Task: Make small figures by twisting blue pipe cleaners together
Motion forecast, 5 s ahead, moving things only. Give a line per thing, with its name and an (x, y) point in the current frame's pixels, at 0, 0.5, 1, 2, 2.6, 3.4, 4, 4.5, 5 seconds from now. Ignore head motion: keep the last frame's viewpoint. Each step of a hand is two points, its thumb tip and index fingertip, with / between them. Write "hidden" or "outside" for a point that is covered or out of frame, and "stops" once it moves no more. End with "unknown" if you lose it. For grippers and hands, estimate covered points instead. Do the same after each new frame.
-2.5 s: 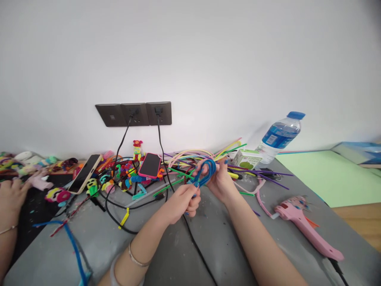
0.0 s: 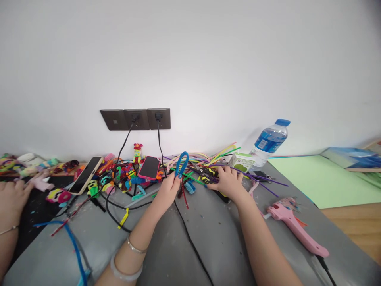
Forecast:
bunch of blue pipe cleaners: hidden (177, 163) (175, 162) (179, 164) (187, 171) (199, 178) (206, 198) (201, 199) (201, 199)
yellow and black pliers: (212, 178) (227, 168) (201, 191) (198, 184) (225, 169) (232, 181) stops
short blue pipe cleaner: hidden hidden hidden hidden hidden hidden (233, 169) (201, 174) (197, 174)
right hand: (209, 184)/(216, 171) (227, 168)/(217, 168) (199, 178)/(190, 192) (188, 183)/(194, 187) (213, 168)/(217, 165) (215, 155)/(206, 164) (235, 153)/(233, 160) (196, 175)/(195, 175) (199, 170)/(199, 173)

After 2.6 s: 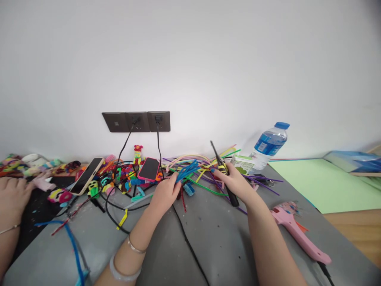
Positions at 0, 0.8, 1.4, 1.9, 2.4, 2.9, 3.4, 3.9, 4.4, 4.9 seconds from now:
bunch of blue pipe cleaners: (186, 172) (196, 180) (203, 201) (196, 202) stops
yellow and black pliers: (223, 172) (227, 183) stops
short blue pipe cleaner: hidden hidden (232, 172) (200, 176) (195, 176) (201, 173) (206, 172) (197, 177) stops
left hand: (179, 182)/(179, 175) (188, 188)/(190, 182) (192, 193)/(196, 194) (185, 185)/(190, 182) (186, 180)/(185, 177) (186, 180)/(183, 174) (185, 186)/(189, 181) (184, 177)/(183, 176) (184, 177)/(180, 175) (194, 188)/(191, 188)
right hand: (212, 170)/(216, 167) (213, 157)/(205, 166) (234, 155)/(232, 163) (195, 177)/(194, 177) (198, 172)/(197, 175) (199, 173)/(200, 174) (198, 171)/(200, 171) (191, 178)/(191, 180) (192, 179)/(194, 179) (198, 178)/(197, 176)

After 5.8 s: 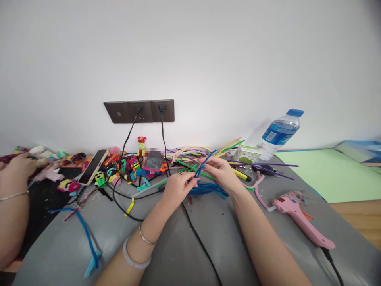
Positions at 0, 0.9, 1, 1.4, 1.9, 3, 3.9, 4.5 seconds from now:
short blue pipe cleaner: (202, 167) (197, 165) (197, 165) (194, 167) (191, 168) (189, 169) (200, 185) (199, 172)
left hand: (198, 178)/(198, 184) (190, 170)/(188, 166) (191, 171)/(189, 166) (188, 167)/(187, 165) (188, 166)/(184, 164) (188, 165)/(183, 166) (205, 195)/(198, 181) (201, 180)/(200, 185)
right hand: (202, 165)/(199, 162) (196, 166)/(197, 164) (196, 166)/(197, 164) (193, 167)/(197, 169) (193, 169)/(194, 173) (192, 169)/(193, 170) (201, 183)/(198, 182) (200, 168)/(202, 166)

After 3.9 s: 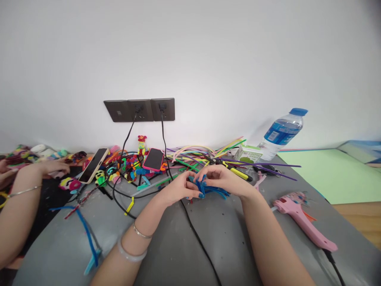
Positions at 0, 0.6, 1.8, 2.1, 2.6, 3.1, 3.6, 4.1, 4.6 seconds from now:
short blue pipe cleaner: (200, 184) (199, 172) (194, 170) (194, 170) (193, 168) (194, 170) (199, 175) (189, 166) (189, 167)
left hand: (205, 195)/(198, 181) (201, 180)/(200, 185) (195, 172)/(190, 172) (195, 172)/(190, 171) (193, 169)/(191, 168) (194, 171)/(193, 169) (198, 176)/(197, 176) (189, 167)/(187, 166) (187, 168)/(187, 168)
right hand: (201, 183)/(198, 182) (201, 168)/(202, 166) (198, 167)/(198, 166) (196, 167)/(198, 167) (199, 164)/(198, 164) (200, 165)/(199, 168) (200, 171)/(199, 174) (193, 165)/(191, 164) (191, 168)/(191, 165)

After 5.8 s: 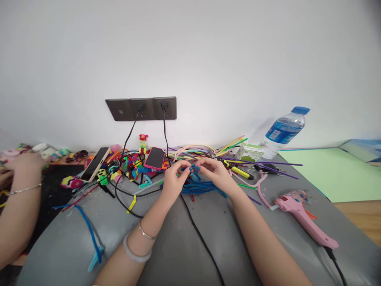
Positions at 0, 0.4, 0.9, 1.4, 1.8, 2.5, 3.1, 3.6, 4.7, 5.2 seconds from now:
short blue pipe cleaner: (193, 168) (188, 167) (185, 168) hidden hidden hidden hidden hidden hidden hidden
short blue pipe cleaner: hidden hidden (200, 163) (193, 168) (194, 167) (194, 170) (194, 168) (195, 171) (195, 167) (201, 164)
left hand: (189, 168)/(191, 168) (188, 167)/(188, 166) (191, 169)/(190, 167) (195, 172)/(196, 166) (194, 168)/(196, 165) (196, 169)/(196, 167) (192, 166)/(190, 165) (195, 167)/(192, 167) (199, 171)/(197, 173) (190, 164)/(187, 166)
right hand: (196, 167)/(196, 169) (198, 184)/(201, 186) (205, 165)/(206, 166) (199, 169)/(199, 171) (199, 167)/(200, 170) (198, 171)/(199, 172) (200, 170)/(199, 170) (201, 172)/(200, 174) (200, 170)/(202, 171) (204, 164)/(203, 163)

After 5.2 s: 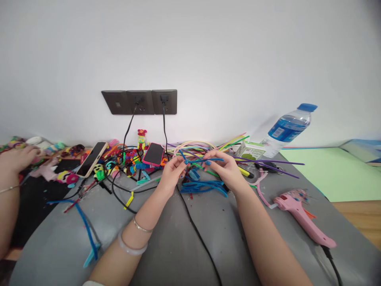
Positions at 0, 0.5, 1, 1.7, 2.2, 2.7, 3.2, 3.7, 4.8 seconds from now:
short blue pipe cleaner: (201, 161) (203, 167) (203, 162) (202, 161) (202, 159) (200, 161) (191, 163) (193, 164) (195, 165)
left hand: (190, 161)/(187, 163) (207, 180)/(200, 183) (202, 176)/(198, 183) (195, 174)/(197, 182) (194, 170)/(197, 169) (191, 163)/(189, 160) (189, 161)/(186, 161) (188, 160)/(186, 159) (195, 165)/(193, 165)
right hand: (205, 161)/(203, 160) (204, 162)/(204, 165) (205, 158)/(205, 158) (201, 160)/(201, 161) (203, 157)/(204, 156) (200, 161)/(202, 161) (195, 165)/(194, 169) (195, 165)/(191, 166) (199, 161)/(198, 161)

